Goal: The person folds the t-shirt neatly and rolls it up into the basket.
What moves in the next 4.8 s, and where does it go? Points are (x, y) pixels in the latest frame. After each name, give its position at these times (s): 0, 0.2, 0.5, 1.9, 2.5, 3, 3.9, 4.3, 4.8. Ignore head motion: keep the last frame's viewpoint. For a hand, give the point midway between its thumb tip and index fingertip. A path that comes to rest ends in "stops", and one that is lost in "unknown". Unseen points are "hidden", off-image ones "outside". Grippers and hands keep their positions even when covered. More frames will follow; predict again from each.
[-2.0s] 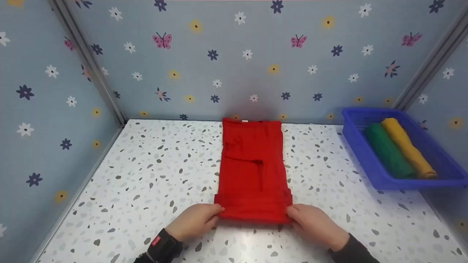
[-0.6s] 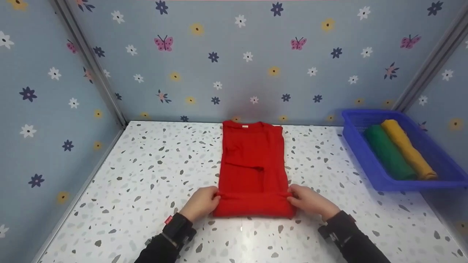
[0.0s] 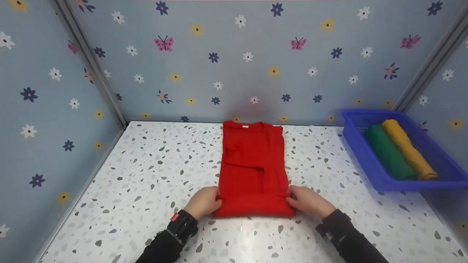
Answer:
left hand: (214, 198) (215, 198) (215, 198) (223, 205) (219, 204) (222, 203) (221, 191) stops
right hand: (282, 197) (282, 196) (275, 189) (259, 201) (261, 199) (266, 203) (264, 192) (264, 189) (253, 194)

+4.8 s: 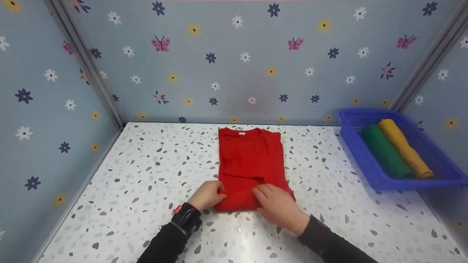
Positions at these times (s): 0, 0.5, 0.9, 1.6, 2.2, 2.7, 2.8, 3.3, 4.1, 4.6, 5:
left hand: (219, 192) (219, 192) (218, 189) (217, 200) (216, 200) (216, 201) (216, 200) (217, 196) (218, 195) stops
right hand: (251, 195) (257, 197) (257, 196) (256, 195) (259, 196) (262, 199) (262, 198) (260, 194) (259, 188) (254, 198) (255, 197)

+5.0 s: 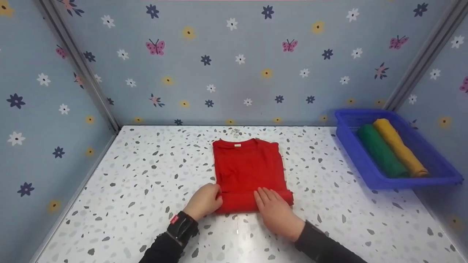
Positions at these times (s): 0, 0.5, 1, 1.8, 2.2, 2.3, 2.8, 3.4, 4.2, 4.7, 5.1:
left hand: (214, 194) (221, 196) (218, 201) (217, 201) (218, 203) (218, 204) (218, 200) (218, 198) (218, 198) (219, 194) (221, 199)

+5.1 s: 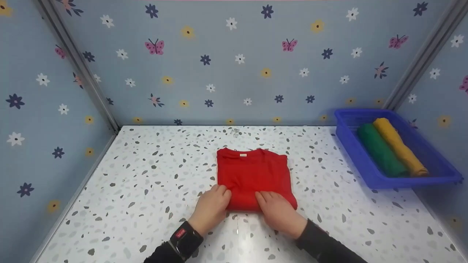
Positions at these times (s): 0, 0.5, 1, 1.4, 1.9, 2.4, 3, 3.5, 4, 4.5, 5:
left hand: (221, 199) (221, 199) (220, 202) (220, 209) (221, 206) (220, 200) stops

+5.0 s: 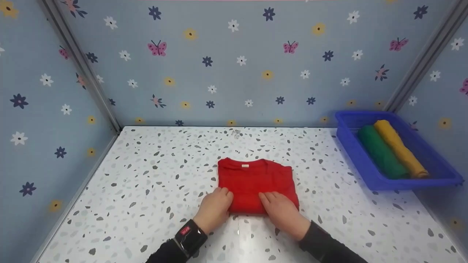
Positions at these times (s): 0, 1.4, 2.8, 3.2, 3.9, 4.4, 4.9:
red t-shirt: (255, 187) (253, 192) (254, 192) (254, 191) (255, 191) (254, 191) (255, 199)

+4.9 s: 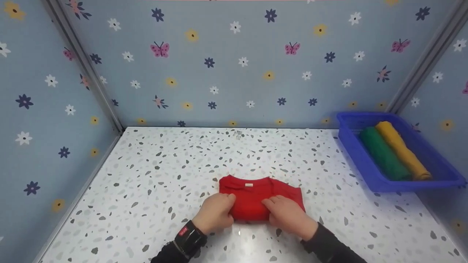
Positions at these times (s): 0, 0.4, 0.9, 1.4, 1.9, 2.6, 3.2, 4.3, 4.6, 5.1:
left hand: (224, 207) (224, 204) (227, 196) (227, 196) (227, 196) (229, 197) (228, 197) (226, 210) (226, 209) (225, 196)
right hand: (261, 205) (260, 201) (259, 194) (258, 188) (260, 199) (261, 200) (259, 197) (261, 208) (262, 205) (263, 194)

